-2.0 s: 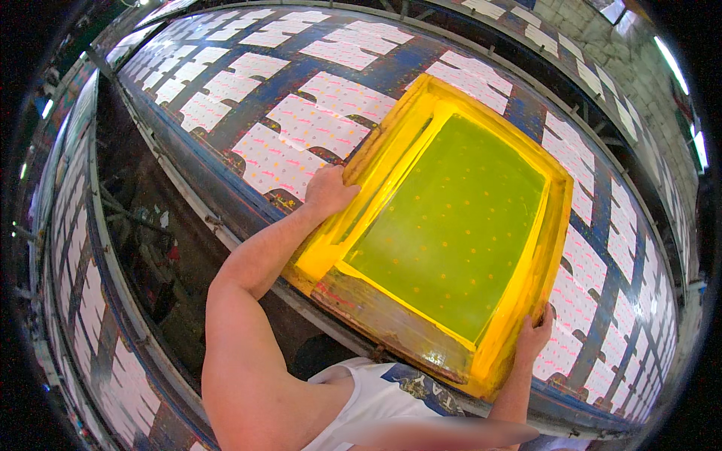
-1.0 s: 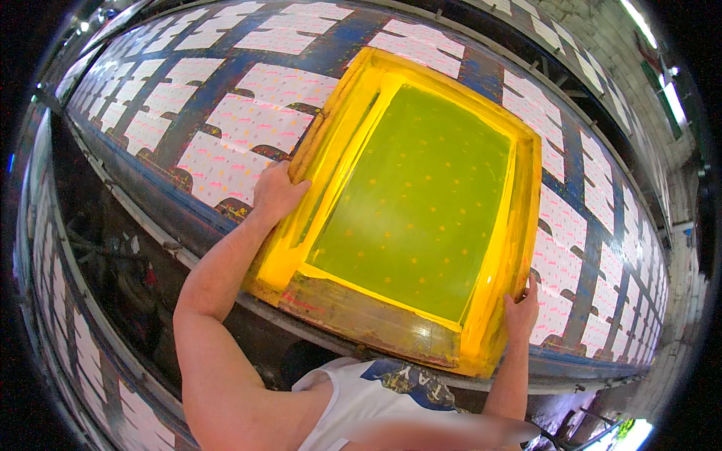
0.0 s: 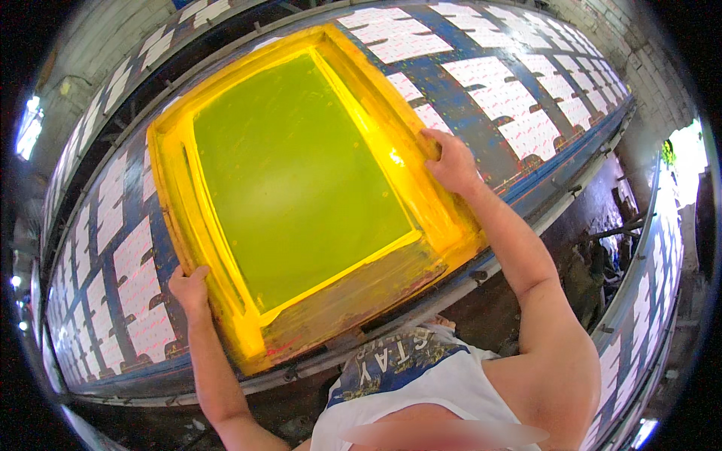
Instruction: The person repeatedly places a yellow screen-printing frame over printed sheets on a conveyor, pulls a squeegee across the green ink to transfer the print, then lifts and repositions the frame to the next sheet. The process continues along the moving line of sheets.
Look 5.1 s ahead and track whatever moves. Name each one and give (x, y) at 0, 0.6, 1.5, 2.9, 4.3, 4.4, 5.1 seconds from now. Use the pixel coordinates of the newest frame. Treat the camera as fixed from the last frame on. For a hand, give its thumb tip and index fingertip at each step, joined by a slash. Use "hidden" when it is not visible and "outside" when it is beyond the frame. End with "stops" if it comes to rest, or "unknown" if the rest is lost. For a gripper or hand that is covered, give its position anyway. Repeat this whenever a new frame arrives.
yellow screen-printing frame: (302, 189) (376, 166) (384, 172) (391, 165) (379, 162) (377, 160) (372, 164)
wooden squeegee: (354, 299) (430, 270) (434, 274) (446, 260) (388, 153) (383, 145) (339, 69)
left hand: (203, 268)/(197, 261) (272, 242)/(262, 236) (273, 234)/(259, 235) (279, 190)/(257, 175) (281, 191)/(257, 184) (280, 191)/(256, 185) (273, 202)/(247, 198)
right hand: (433, 159)/(426, 133) (489, 150)/(485, 124) (524, 188)/(525, 174) (490, 259)/(471, 248) (404, 162)/(384, 157) (397, 152)/(377, 148) (336, 72)/(327, 68)

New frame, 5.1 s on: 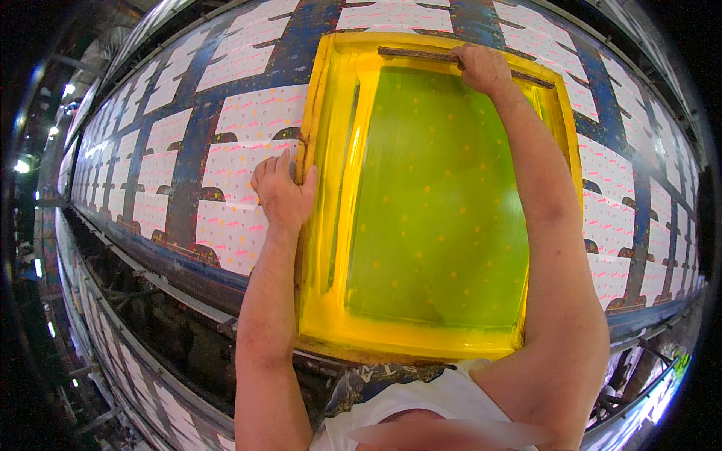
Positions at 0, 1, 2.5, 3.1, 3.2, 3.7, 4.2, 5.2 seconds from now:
yellow screen-printing frame: (438, 194) (447, 205) (446, 203) (466, 207) (479, 209) (570, 223) (598, 231) (597, 239)
wooden squeegee: (468, 64) (447, 288) (413, 323) (420, 328) (435, 327) (528, 329) (557, 332) (557, 338)
left hand: (310, 170)/(286, 151) (321, 157)/(306, 144) (306, 194)/(289, 190) (297, 192)/(287, 188) (304, 190)/(297, 187) (435, 199)/(423, 190) (496, 220)/(483, 212) (498, 215)/(479, 202)
right hand: (464, 66)/(455, 55) (440, 313)/(431, 299) (549, 268)/(571, 240) (572, 263)/(588, 230) (582, 261)/(597, 229) (624, 266)/(636, 245) (634, 270)/(646, 250) (634, 290)/(645, 274)

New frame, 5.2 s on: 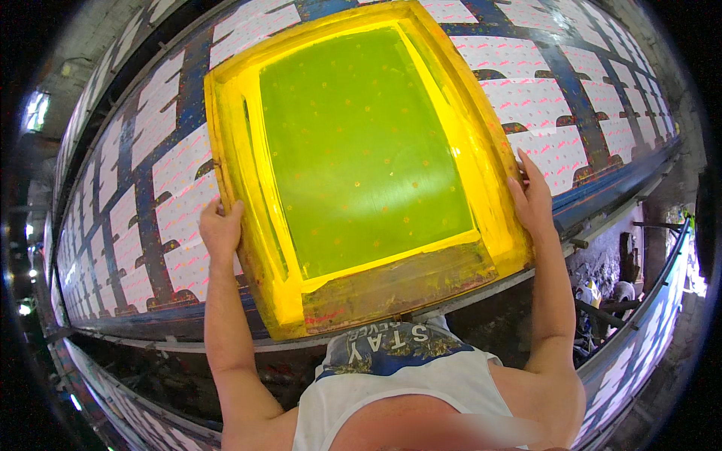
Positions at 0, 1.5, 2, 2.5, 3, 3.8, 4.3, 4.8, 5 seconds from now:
wooden squeegee: (399, 286) (416, 266) (414, 286) (410, 295) (407, 275) (330, 49) (325, 43) (367, 155) (387, 213)
left hand: (238, 205)/(224, 203) (239, 147)/(228, 134) (236, 148)/(225, 136) (230, 158)/(216, 147) (232, 157)/(215, 148) (233, 164)/(214, 155) (234, 163)/(215, 155) (233, 152)/(218, 149) (236, 151)/(223, 151)
right hand: (511, 180)/(520, 151) (423, 282)/(397, 268) (422, 303)/(398, 282) (405, 310)/(393, 293) (400, 285)/(384, 268) (330, 52)/(313, 48) (326, 43)/(317, 41) (373, 160)/(357, 156) (393, 219)/(376, 212)

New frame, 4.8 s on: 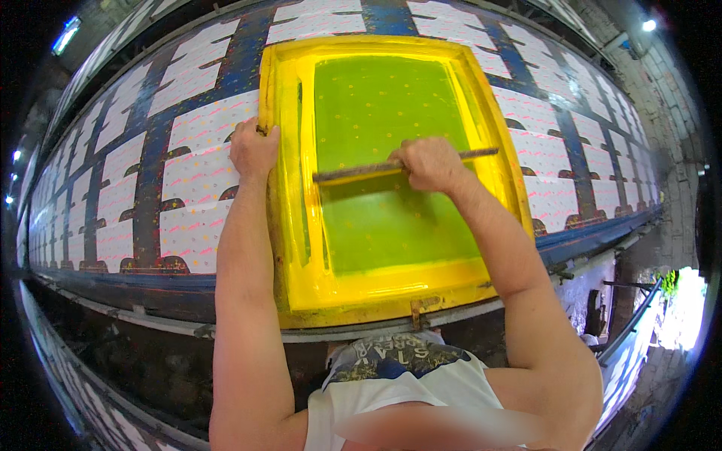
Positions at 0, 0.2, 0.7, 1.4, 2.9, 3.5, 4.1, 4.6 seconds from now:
yellow screen-printing frame: (393, 169) (396, 167) (401, 164) (414, 187) (388, 176) (387, 175) stops
wooden squeegee: (406, 166) (416, 222) (416, 282) (410, 286) stops
left hand: (274, 128)/(257, 120) (277, 128)/(261, 124) (278, 163)/(260, 156) (269, 185)/(252, 183) (283, 203)/(264, 200) (282, 202)/(265, 202) (284, 201)/(265, 200) (286, 200)/(268, 196)
right hand: (413, 171)/(398, 164) (422, 227)/(407, 218) (398, 305)/(405, 276) (543, 267)/(540, 262) (514, 213)/(523, 190) stops

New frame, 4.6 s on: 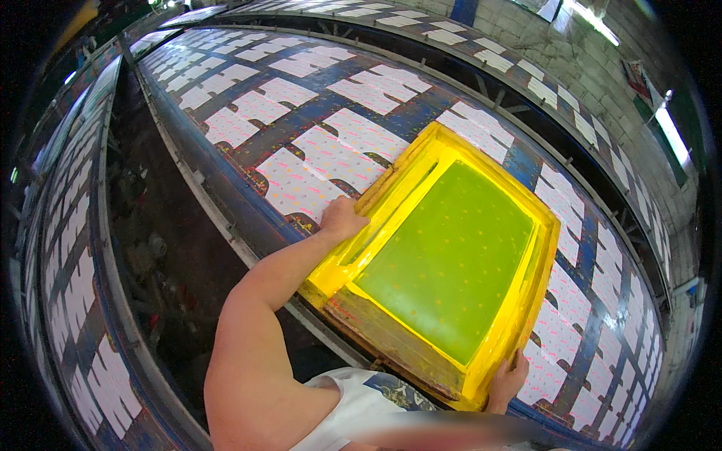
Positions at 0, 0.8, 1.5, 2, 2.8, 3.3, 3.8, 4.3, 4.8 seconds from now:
yellow screen-printing frame: (444, 264) (445, 265) (443, 266) (443, 266) (462, 266) (524, 306) (540, 319) (539, 322) (539, 332)
wooden squeegee: (390, 343) (390, 343) (390, 343) (390, 343) (407, 342) (480, 390) (497, 405) (496, 406) (493, 411)
left hand: (366, 223)/(357, 211) (367, 220)/(355, 211) (366, 221)/(356, 210) (366, 222)/(356, 209) (354, 201)/(353, 196) (433, 256)/(432, 247) (470, 295)/(467, 283) (479, 301)/(474, 288) (476, 302)/(467, 288)
right hand: (504, 363)/(520, 351) (506, 362)/(520, 350) (506, 362)/(519, 351) (507, 357)/(526, 341) (517, 343)/(535, 326) (557, 374)/(572, 359) (568, 389)/(581, 376) (568, 391)/(584, 375) (559, 408)/(574, 397)

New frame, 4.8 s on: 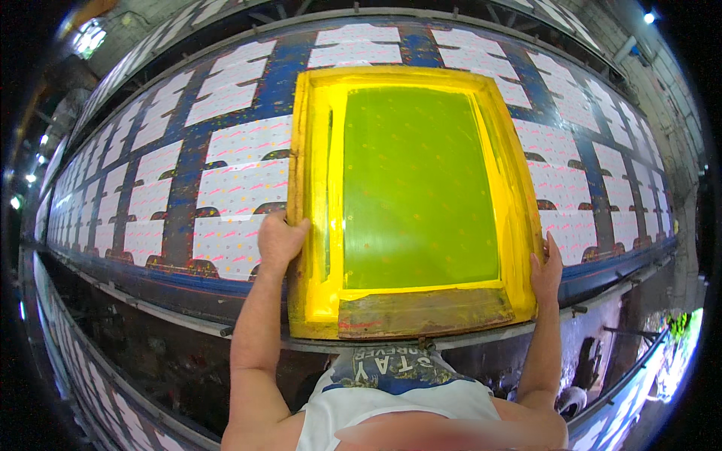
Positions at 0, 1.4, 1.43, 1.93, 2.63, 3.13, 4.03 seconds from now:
yellow screen-printing frame: (415, 197) (407, 200) (409, 200) (399, 201) (414, 203) stops
wooden squeegee: (424, 312) (424, 290) (427, 288) (449, 281) (433, 314) (433, 310) (432, 304)
left hand: (304, 222)/(292, 213) (316, 191)/(303, 168) (318, 190)/(303, 166) (320, 187)/(314, 165) (309, 190)/(297, 166) (301, 198)/(289, 174) (303, 195)/(291, 172)
right hand: (534, 258)/(547, 235) (463, 312)/(451, 302) (466, 308)/(452, 297) (463, 296)/(448, 282) (439, 324)/(422, 305) (427, 315)/(421, 301) (432, 306)/(420, 294)

